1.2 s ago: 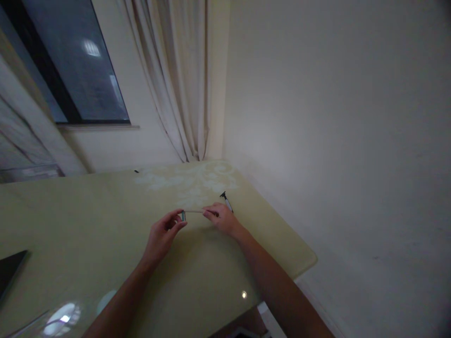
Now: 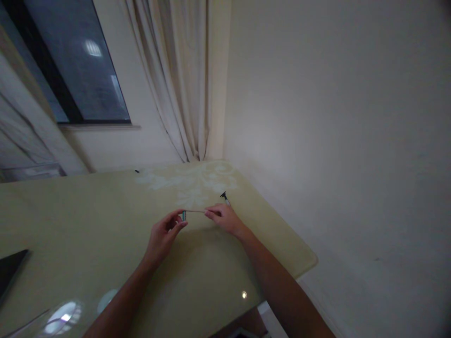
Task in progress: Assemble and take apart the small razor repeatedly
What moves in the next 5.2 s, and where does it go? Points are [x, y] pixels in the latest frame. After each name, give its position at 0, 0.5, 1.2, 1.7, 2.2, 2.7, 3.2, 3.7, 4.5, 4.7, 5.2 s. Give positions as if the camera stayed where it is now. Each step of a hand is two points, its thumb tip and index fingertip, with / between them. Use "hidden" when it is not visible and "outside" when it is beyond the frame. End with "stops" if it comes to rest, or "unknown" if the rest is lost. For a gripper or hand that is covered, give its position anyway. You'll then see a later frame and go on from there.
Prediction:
white toothbrush: [202, 211] [202, 213] [202, 214] [232, 192] [239, 199] [238, 197] [238, 198] [242, 202] [242, 202] [242, 202] [237, 201]
black and silver razor handle: [227, 201] [227, 201] [227, 201] [227, 201] [227, 201] [227, 201] [227, 201] [227, 202] [158, 214] [156, 221] [156, 218]
green razor cartridge: [184, 216] [184, 215] [185, 218] [190, 213] [214, 202] [215, 203] [215, 203] [148, 222] [139, 221] stops
green razor cartridge: [223, 193] [223, 193] [223, 193] [223, 193] [223, 193] [223, 193] [223, 193] [221, 194] [154, 207] [149, 210] [149, 208]
left hand: [186, 221]/[184, 212] [186, 220]/[184, 211] [186, 222]/[185, 212] [193, 218]/[188, 209] [216, 204]/[212, 200] [216, 206]/[213, 201] [216, 206]/[213, 202] [150, 221]/[148, 219] [140, 221]/[140, 218] [140, 221]/[140, 218] [137, 223]/[136, 219]

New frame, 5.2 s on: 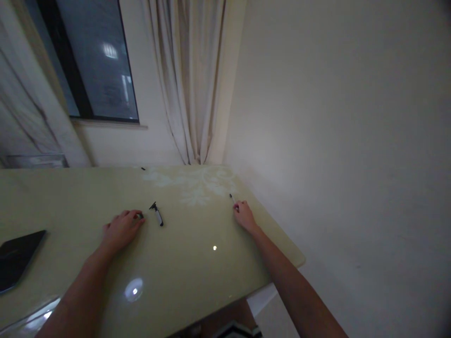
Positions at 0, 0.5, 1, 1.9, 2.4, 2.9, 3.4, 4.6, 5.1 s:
white toothbrush: [235, 205] [175, 210] [175, 214] [175, 213] [175, 213] [181, 208] stops
black and silver razor handle: [158, 215] [157, 216] [158, 217] [160, 216] [160, 216] [160, 214] [156, 210] [202, 219] [197, 216]
green razor cartridge: [152, 205] [153, 206] [160, 203] [159, 203] [159, 203] [160, 203] [156, 196] [190, 210] [187, 213]
left hand: [141, 217]/[139, 214] [165, 222]/[157, 226] [160, 224]/[153, 232] [146, 216]/[140, 222] [147, 214]/[139, 222] [164, 219]/[153, 231] [159, 216]/[153, 226] [194, 215]/[192, 208] [190, 218]/[188, 209]
right hand: [234, 209]/[231, 208] [173, 220]/[169, 218] [163, 232]/[166, 227] [160, 233]/[161, 224] [160, 233]/[161, 225] [179, 216]/[180, 214] [189, 213]/[186, 219] [196, 210]/[198, 222] [194, 213]/[194, 223]

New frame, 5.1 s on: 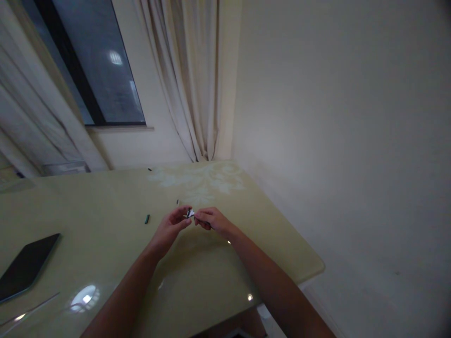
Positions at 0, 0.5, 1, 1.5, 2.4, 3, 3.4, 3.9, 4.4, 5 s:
black and silver razor handle: [199, 217] [206, 211] [203, 213] [231, 196] [226, 201] [226, 200] [209, 210] stops
green razor cartridge: [147, 219] [147, 219] [147, 219] [147, 219] [148, 220] [156, 224] [188, 215] [192, 217] stops
green razor cartridge: [189, 213] [195, 205] [187, 201] [221, 205] hidden hidden [222, 204] stops
left hand: [192, 219]/[191, 209] [197, 208]/[196, 200] [189, 207]/[187, 200] [224, 209]/[222, 204] [158, 217]/[156, 214] [159, 227]/[159, 221] [190, 218]/[190, 209] [195, 224]/[195, 211] [196, 224]/[196, 213] [196, 224]/[195, 209]
right hand: [195, 213]/[198, 223] [203, 201]/[204, 215] [203, 201]/[202, 216] [235, 187]/[227, 197] [230, 191]/[220, 203] [230, 191]/[221, 203] [197, 210]/[200, 215] [194, 217]/[197, 221] stops

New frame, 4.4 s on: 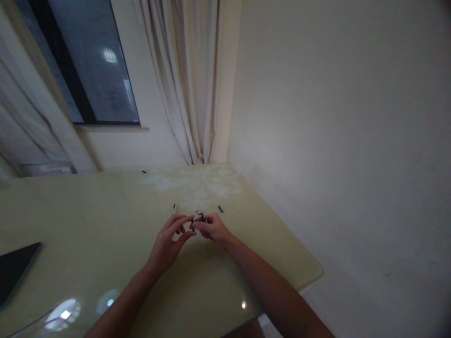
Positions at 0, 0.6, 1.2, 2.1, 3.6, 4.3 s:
white toothbrush: [174, 210] [174, 210] [174, 210] [174, 210] [174, 210] [170, 225]
black and silver razor handle: [203, 219] [205, 217] [206, 217] [202, 221] [199, 223] [230, 206]
green razor cartridge: [192, 224] [193, 223] [193, 223] [186, 221] [184, 223] [223, 201]
left hand: [194, 230]/[194, 218] [194, 229]/[193, 214] [190, 224]/[191, 222] [190, 228]/[188, 217] [190, 230]/[188, 219] [169, 228]/[164, 237]
right hand: [193, 224]/[192, 227] [193, 222]/[192, 224] [193, 224]/[194, 226] [196, 224]/[194, 222] [193, 225]/[189, 225] [225, 204]/[226, 209]

